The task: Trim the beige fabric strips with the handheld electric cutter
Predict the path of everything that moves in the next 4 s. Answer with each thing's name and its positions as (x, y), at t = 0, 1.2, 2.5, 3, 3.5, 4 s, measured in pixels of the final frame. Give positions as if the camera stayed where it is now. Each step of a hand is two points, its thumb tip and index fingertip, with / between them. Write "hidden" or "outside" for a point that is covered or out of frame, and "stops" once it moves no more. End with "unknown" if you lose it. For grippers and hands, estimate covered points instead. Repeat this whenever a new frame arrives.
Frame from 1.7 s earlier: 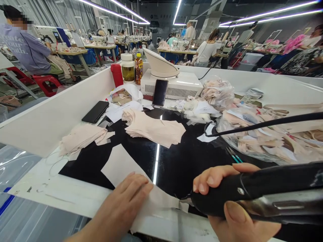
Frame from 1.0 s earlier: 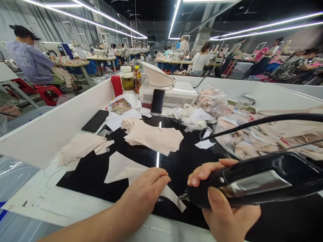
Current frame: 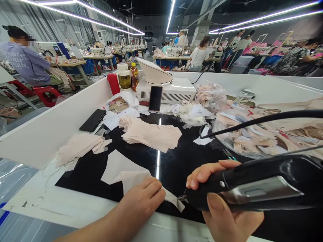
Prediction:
black handheld electric cutter: (257, 185) (236, 168) (212, 156) (213, 156) (211, 157) (216, 164)
left hand: (157, 194)/(165, 196) (162, 204)/(170, 195) (163, 204)/(168, 197) (158, 200)/(165, 193) (156, 198)/(163, 194) (150, 195)/(158, 188)
right hand: (208, 185)/(221, 165) (199, 174)/(207, 154) (180, 164)/(190, 147) (180, 166)/(190, 148) (178, 164)/(187, 149) (178, 171)/(189, 153)

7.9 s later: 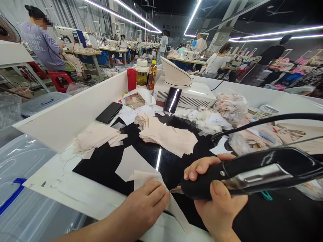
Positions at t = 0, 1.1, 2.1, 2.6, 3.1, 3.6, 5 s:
black handheld electric cutter: (252, 173) (270, 184) (283, 193) (281, 192) (287, 193) (281, 193) (246, 162)
left hand: (161, 197)/(169, 193) (160, 174)/(162, 169) (176, 202)/(177, 205) (170, 202)/(177, 198) (173, 204)/(176, 197) (172, 204)/(176, 195) (175, 210)/(178, 194)
right hand: (211, 175)/(220, 158) (235, 181)/(240, 164) (235, 194)/(239, 171) (235, 193)/(238, 171) (234, 193)/(241, 171) (237, 195)/(241, 170) (212, 162)/(224, 150)

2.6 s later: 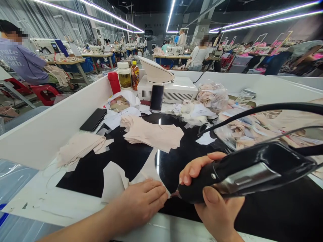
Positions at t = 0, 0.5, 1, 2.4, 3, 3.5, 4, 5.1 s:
black handheld electric cutter: (242, 173) (246, 173) (240, 175) (212, 150) (213, 163) (218, 163) (206, 153) (205, 151)
beige fabric piece: (137, 184) (137, 182) (138, 183) (140, 184) (142, 194) (144, 200) (147, 201) (147, 206)
left hand: (162, 200)/(169, 195) (164, 201)/(168, 193) (165, 201)/(168, 192) (169, 207)/(170, 190) (171, 216)/(168, 196) (158, 196)/(160, 190) (155, 195)/(162, 191) (153, 183)/(159, 182)
right hand: (205, 182)/(210, 159) (205, 182)/(212, 159) (205, 183)/(211, 158) (184, 155)/(197, 141) (186, 171)/(196, 151) (188, 172)/(197, 151) (181, 161)/(193, 143) (176, 160)/(186, 144)

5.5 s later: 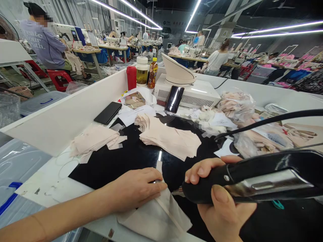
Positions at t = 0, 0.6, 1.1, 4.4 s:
black handheld electric cutter: (257, 178) (251, 183) (250, 178) (322, 194)
beige fabric piece: (156, 212) (159, 213) (159, 211) (162, 175)
left hand: (161, 192)/(165, 189) (160, 204)/(167, 192) (161, 207)/(166, 193) unknown
right hand: (213, 179)/(223, 161) (214, 180)/(226, 162) (212, 175)/(224, 158) (166, 174)/(153, 165)

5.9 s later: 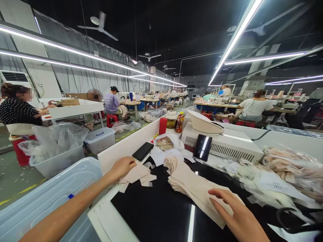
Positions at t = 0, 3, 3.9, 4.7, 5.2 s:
black handheld electric cutter: (308, 232) outside outside outside outside
left hand: (138, 164)/(136, 159) outside outside outside outside
right hand: (211, 199)/(208, 194) outside (259, 219)/(274, 207) (254, 216)/(269, 205) (253, 217)/(270, 207)

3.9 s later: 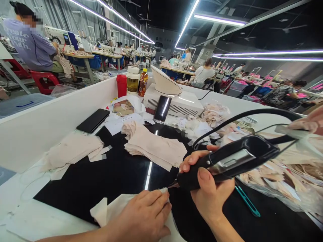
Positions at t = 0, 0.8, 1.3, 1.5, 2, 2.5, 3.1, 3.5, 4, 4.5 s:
black handheld electric cutter: (227, 162) (225, 164) (226, 164) (227, 163) (224, 164) (223, 167) (227, 164) (262, 193) (235, 183) (235, 184)
beige fabric piece: (132, 215) (131, 216) (131, 216) (130, 215) (130, 217) (130, 218) (131, 216) (125, 194) (123, 190) (121, 189)
left hand: (174, 228)/(168, 204) (172, 227)/(169, 205) (171, 229)/(166, 207) (172, 226)/(165, 206) (170, 229)/(166, 207) (171, 231)/(166, 207) (168, 221)/(166, 204) (146, 191)/(150, 181) (169, 217)/(169, 219) (166, 209)/(163, 222)
right hand: (198, 165)/(208, 151) (194, 164)/(205, 151) (193, 165)/(205, 152) (194, 165)/(205, 152) (193, 163)/(203, 152) (191, 169)/(200, 154) (196, 167)/(206, 153) (232, 198)/(236, 175) (212, 192)/(221, 173) (213, 196)/(222, 173)

